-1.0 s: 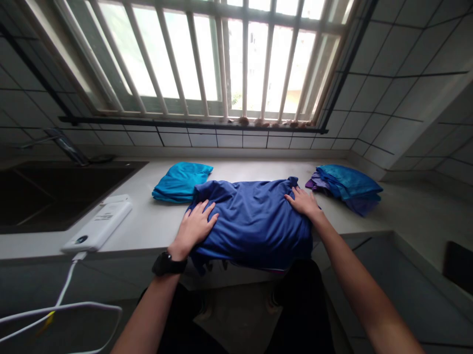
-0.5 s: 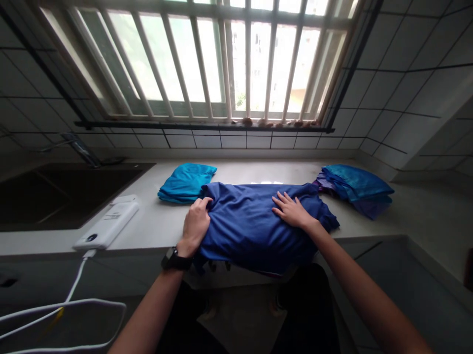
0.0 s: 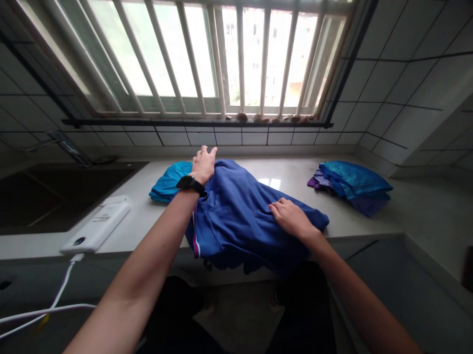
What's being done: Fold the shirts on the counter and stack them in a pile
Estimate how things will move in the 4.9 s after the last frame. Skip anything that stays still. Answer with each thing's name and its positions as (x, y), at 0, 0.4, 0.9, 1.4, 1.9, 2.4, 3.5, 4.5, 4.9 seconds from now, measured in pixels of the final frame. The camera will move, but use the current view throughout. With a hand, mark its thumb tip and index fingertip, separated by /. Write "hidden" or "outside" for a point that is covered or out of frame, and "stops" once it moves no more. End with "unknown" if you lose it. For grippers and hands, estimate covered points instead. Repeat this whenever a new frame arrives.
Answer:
navy blue shirt with striped trim: (248, 214) (245, 216) (260, 211) (257, 219) (254, 213) (255, 207) (253, 218) (245, 214) (245, 214)
left hand: (210, 161)/(218, 152) (224, 227)/(220, 213) (233, 200)/(237, 192) (230, 227)/(238, 216) (234, 222)/(242, 214) (209, 250)/(232, 241) (216, 253)/(227, 255) (210, 247)/(217, 247) (214, 249)/(214, 250)
right hand: (269, 207)/(270, 204) (264, 208)/(261, 198) (282, 201)/(285, 196) (250, 195)/(249, 187) (251, 181)/(250, 176) (261, 234)/(254, 221) (301, 251)/(290, 253) (283, 247)/(274, 236) (288, 245)/(275, 245)

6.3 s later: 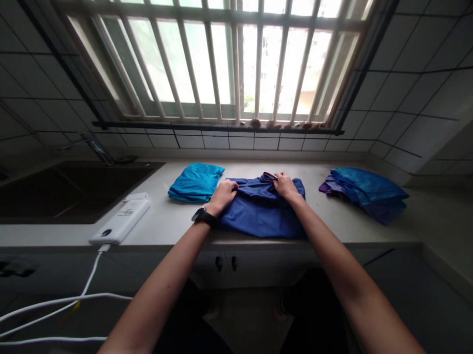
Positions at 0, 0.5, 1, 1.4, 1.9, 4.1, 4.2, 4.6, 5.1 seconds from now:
navy blue shirt with striped trim: (259, 208) (262, 210) (261, 209) (257, 207) (260, 211) (261, 204) (262, 210) (262, 228) (200, 172)
left hand: (233, 190)/(239, 188) (246, 217)/(247, 207) (239, 196)/(244, 195) (234, 183)/(239, 184) (247, 204)/(247, 197) (251, 224)/(242, 213) unknown
right hand: (273, 182)/(270, 177) (276, 184)/(271, 183) (259, 191)/(256, 185) (261, 189)/(261, 182) (263, 192)/(256, 184) (263, 213)/(272, 212) (262, 210)/(268, 218) (261, 203)/(275, 200) (208, 160)/(222, 149)

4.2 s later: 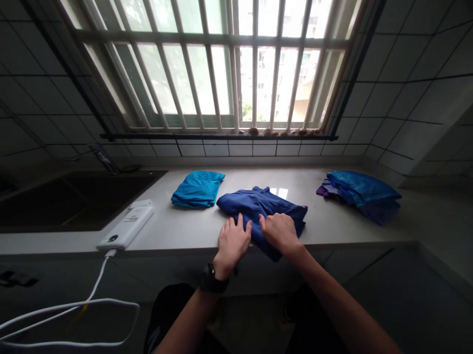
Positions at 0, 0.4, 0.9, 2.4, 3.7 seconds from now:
navy blue shirt with striped trim: (260, 212) (261, 231) (200, 177) (192, 190) (192, 190)
right hand: (261, 213)/(267, 221) (260, 206)/(274, 203) (209, 167)/(222, 156) (247, 198)/(242, 199) (244, 200)/(239, 201)

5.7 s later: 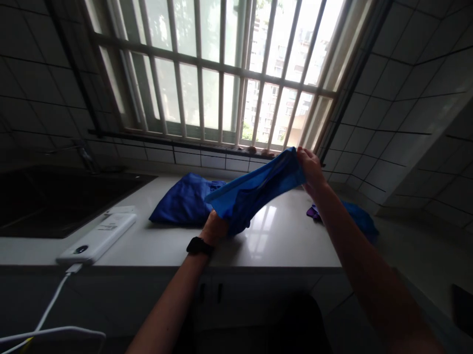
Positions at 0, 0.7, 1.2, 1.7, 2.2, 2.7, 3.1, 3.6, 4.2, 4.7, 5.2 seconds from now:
blue Yantai Marathon T-shirt: (255, 191) (261, 220) (277, 232) (255, 226) (271, 228) (272, 252) (271, 251) (258, 253) (242, 271) (260, 257) (247, 269)
right hand: (293, 142)/(292, 154) (280, 192)/(271, 187) (277, 214)/(275, 202) (285, 223)/(286, 222) (260, 240)/(254, 235) (263, 237)/(261, 229) (267, 221)/(265, 226) (279, 226)/(276, 217) (268, 240)/(254, 213) (273, 195)/(262, 201) (268, 222)/(263, 202)

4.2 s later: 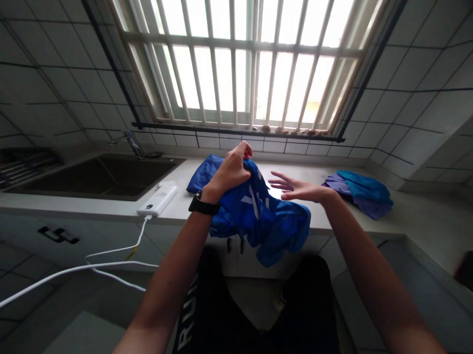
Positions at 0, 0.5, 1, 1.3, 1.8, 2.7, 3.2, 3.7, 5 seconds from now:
blue Yantai Marathon T-shirt: (255, 214) (270, 213) (260, 219) (255, 222) (265, 210) (266, 215) (260, 214) (261, 214) (266, 215)
left hand: (246, 170)/(253, 158) (267, 202)/(265, 190) (248, 176)/(244, 178) (248, 174)/(249, 175) (234, 172)/(235, 167) (233, 192)/(228, 186) (216, 173)/(218, 171) (228, 179)/(224, 174) (255, 227)/(256, 212)
right hand: (276, 200)/(266, 182) (281, 165)/(273, 172) (277, 189)/(274, 174) (265, 195)/(259, 189) (294, 169)/(292, 162) (280, 186)/(283, 182) (278, 183)/(275, 181) (272, 184)/(271, 180) (279, 234)/(274, 209)

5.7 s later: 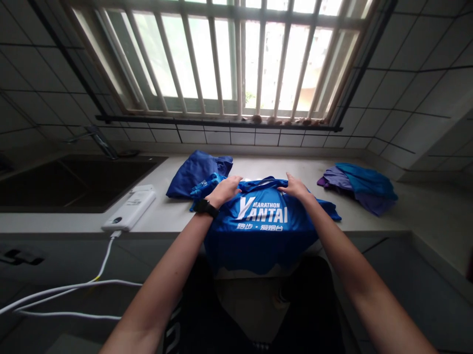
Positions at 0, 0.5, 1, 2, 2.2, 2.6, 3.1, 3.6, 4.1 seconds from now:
blue Yantai Marathon T-shirt: (262, 222) (261, 223) (254, 149) (270, 193) (270, 193) (270, 195) (268, 204) (264, 203) (265, 206)
left hand: (239, 191)/(244, 183) (238, 188)/(235, 189) (224, 38)/(222, 59) (226, 203)/(218, 209) (218, 198)/(208, 207) (221, 186)/(216, 193) (229, 178)/(229, 180) (230, 190)/(232, 192) (239, 187)/(233, 191)
right hand: (279, 188)/(283, 174) (282, 181)/(287, 186) (328, 42)/(319, 58) (315, 199)/(326, 201) (342, 198)/(341, 197) (338, 193)/(340, 193) (300, 183)/(307, 197) (292, 188)/(289, 191) (294, 207)/(287, 189)

